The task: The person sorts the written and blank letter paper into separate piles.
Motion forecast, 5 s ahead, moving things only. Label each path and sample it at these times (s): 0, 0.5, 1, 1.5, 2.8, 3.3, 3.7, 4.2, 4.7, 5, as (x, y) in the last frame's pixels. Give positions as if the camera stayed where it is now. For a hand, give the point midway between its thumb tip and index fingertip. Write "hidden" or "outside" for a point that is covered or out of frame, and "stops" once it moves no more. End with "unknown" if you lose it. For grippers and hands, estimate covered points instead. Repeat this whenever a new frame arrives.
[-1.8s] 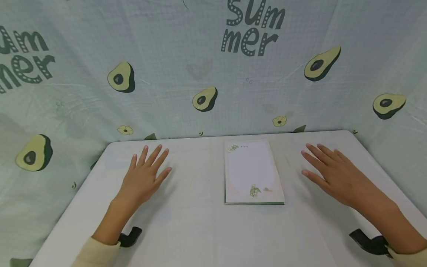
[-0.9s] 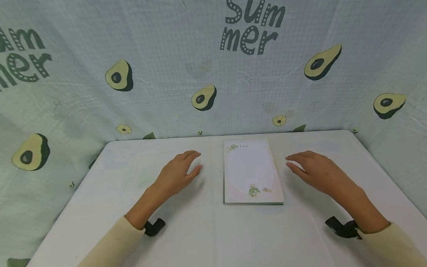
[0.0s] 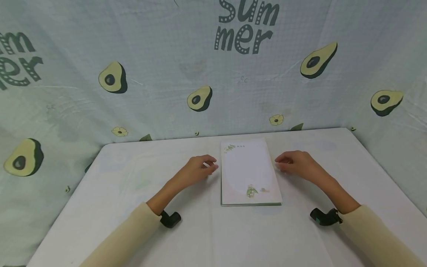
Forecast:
pink floral letter paper: (249, 171) (249, 171) (249, 171) (249, 170) (248, 167) (245, 165) (246, 156) (250, 155) (254, 161) (270, 163)
left hand: (215, 165) (217, 161) (219, 161) (220, 159) (220, 157) (216, 154) (217, 148) (219, 147) (224, 152) (240, 152)
right hand: (274, 164) (269, 161) (268, 161) (268, 160) (267, 159) (267, 156) (269, 148) (271, 146) (276, 151) (290, 152)

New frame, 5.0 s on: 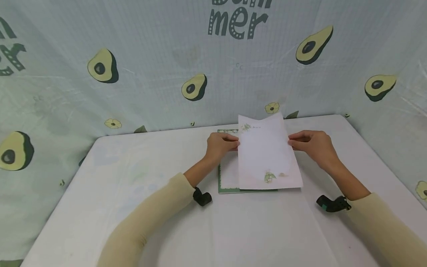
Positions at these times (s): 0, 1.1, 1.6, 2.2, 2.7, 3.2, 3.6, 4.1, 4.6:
pink floral letter paper: (266, 152) (305, 151) (315, 150) (316, 151) stops
left hand: (236, 142) (273, 140) (280, 139) (282, 140) (280, 141) (281, 142) (276, 144) (230, 147) (204, 156)
right hand: (286, 140) (326, 142) (335, 141) (336, 144) (335, 143) (337, 142) (326, 141) (301, 147) (277, 154)

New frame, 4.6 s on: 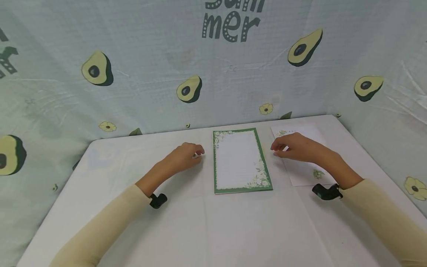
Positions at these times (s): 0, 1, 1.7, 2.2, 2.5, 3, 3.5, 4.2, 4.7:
left hand: (199, 157) (205, 157) (211, 156) (211, 155) stops
right hand: (271, 154) (260, 154) (259, 151) (259, 151) (259, 151) (257, 150) stops

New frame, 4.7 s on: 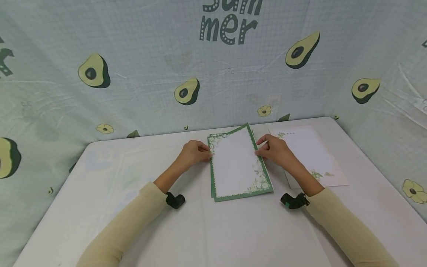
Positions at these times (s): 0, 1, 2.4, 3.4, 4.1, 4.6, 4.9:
left hand: (208, 154) (206, 151) (210, 151) (208, 162) stops
right hand: (254, 149) (253, 151) (255, 150) (259, 160) stops

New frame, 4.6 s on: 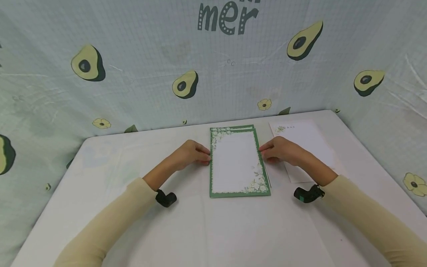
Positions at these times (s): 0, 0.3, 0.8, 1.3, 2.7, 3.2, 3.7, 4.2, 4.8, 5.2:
green-bordered letter paper: (238, 162) (237, 162) (236, 162) (237, 162) (237, 160) (236, 159) (236, 161) (235, 153) (233, 146) (225, 144)
left hand: (208, 156) (207, 155) (207, 153) (208, 152) (209, 149) (210, 149) (210, 150) (208, 141) (202, 138) (195, 137)
right hand: (258, 154) (259, 154) (258, 154) (259, 154) (255, 144) (256, 147) (254, 148) (253, 142) (254, 134) (247, 134)

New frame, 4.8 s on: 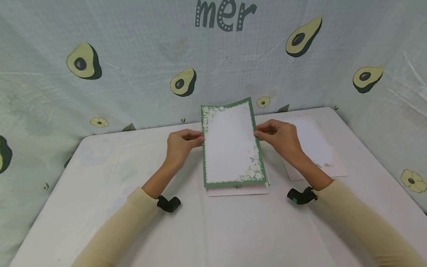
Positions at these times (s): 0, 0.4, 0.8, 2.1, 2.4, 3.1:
green-bordered letter paper: (232, 144) (224, 143) (214, 141) (168, 162) (164, 164) (163, 166)
left hand: (201, 136) (193, 135) (182, 134) (142, 151) (140, 154) (136, 158)
right hand: (253, 132) (246, 132) (236, 131) (188, 146) (183, 149) (184, 152)

